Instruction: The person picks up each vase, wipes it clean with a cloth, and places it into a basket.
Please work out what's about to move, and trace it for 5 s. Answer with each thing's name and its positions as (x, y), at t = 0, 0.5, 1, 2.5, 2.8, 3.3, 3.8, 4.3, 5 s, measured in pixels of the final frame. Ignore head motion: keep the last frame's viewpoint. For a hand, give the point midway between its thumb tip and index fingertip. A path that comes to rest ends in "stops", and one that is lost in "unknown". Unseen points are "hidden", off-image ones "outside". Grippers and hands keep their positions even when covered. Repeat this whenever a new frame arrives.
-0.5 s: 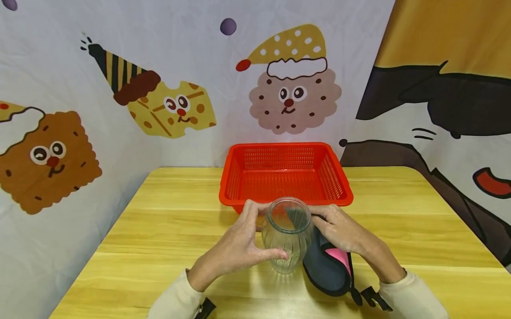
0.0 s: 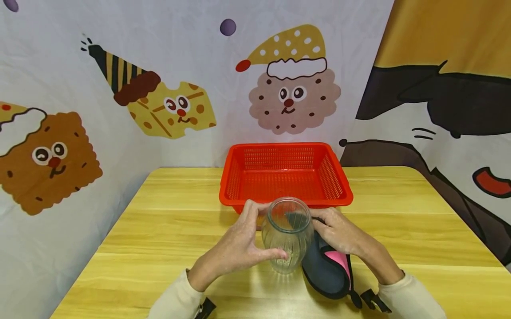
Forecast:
gray and pink cloth: (327, 261) (327, 265) (328, 270) (330, 280) (331, 281) (338, 272) (328, 241) (328, 246) (328, 248)
left hand: (283, 234) (283, 235) (283, 235) (281, 231) (281, 229) (278, 221) (283, 227) stops
right hand: (303, 219) (302, 227) (302, 232) (308, 246) (306, 245) (309, 229) (314, 201) (310, 208) (307, 207)

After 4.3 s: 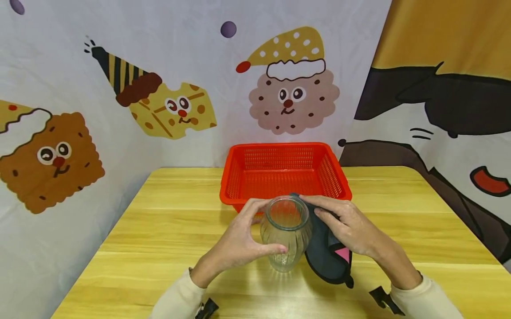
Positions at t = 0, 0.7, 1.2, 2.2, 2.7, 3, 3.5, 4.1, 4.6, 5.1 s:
gray and pink cloth: (327, 243) (325, 245) (328, 252) (325, 259) (325, 264) (324, 265) (325, 268) (323, 275) (325, 282) (340, 277)
right hand: (308, 206) (306, 205) (306, 208) (304, 215) (304, 221) (303, 222) (304, 230) (301, 237) (297, 239) (332, 241)

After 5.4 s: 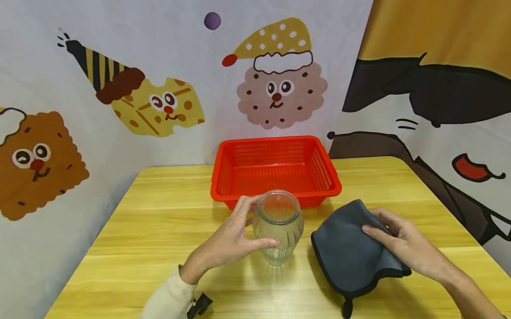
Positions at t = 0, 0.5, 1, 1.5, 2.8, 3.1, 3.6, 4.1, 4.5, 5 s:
clear ribbed glass vase: (278, 228) (278, 227) (279, 227) (278, 227) (278, 227) (277, 227) (276, 227) (274, 227) (268, 225) (254, 216)
gray and pink cloth: (356, 248) (378, 247) (379, 252) stops
left hand: (275, 223) (275, 222) (274, 221) (274, 221) (278, 225) (277, 225) (276, 224) (275, 224) (266, 221) (253, 211)
right hand: (363, 224) (393, 227) (394, 234) (354, 184) (331, 181) stops

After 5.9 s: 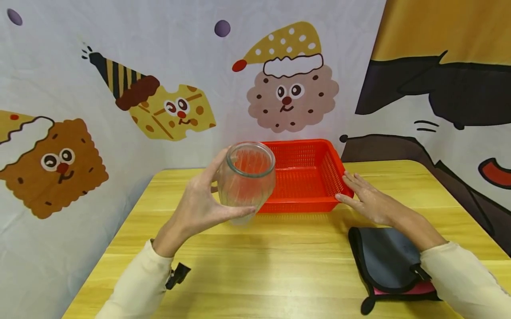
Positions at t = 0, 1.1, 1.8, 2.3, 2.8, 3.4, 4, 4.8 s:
clear ribbed glass vase: (247, 181) (258, 159) (276, 163) (285, 167) (289, 175) (294, 179) stops
left hand: (245, 180) (261, 156) (280, 162) (288, 165) (293, 173) (301, 177) (305, 182) (302, 181)

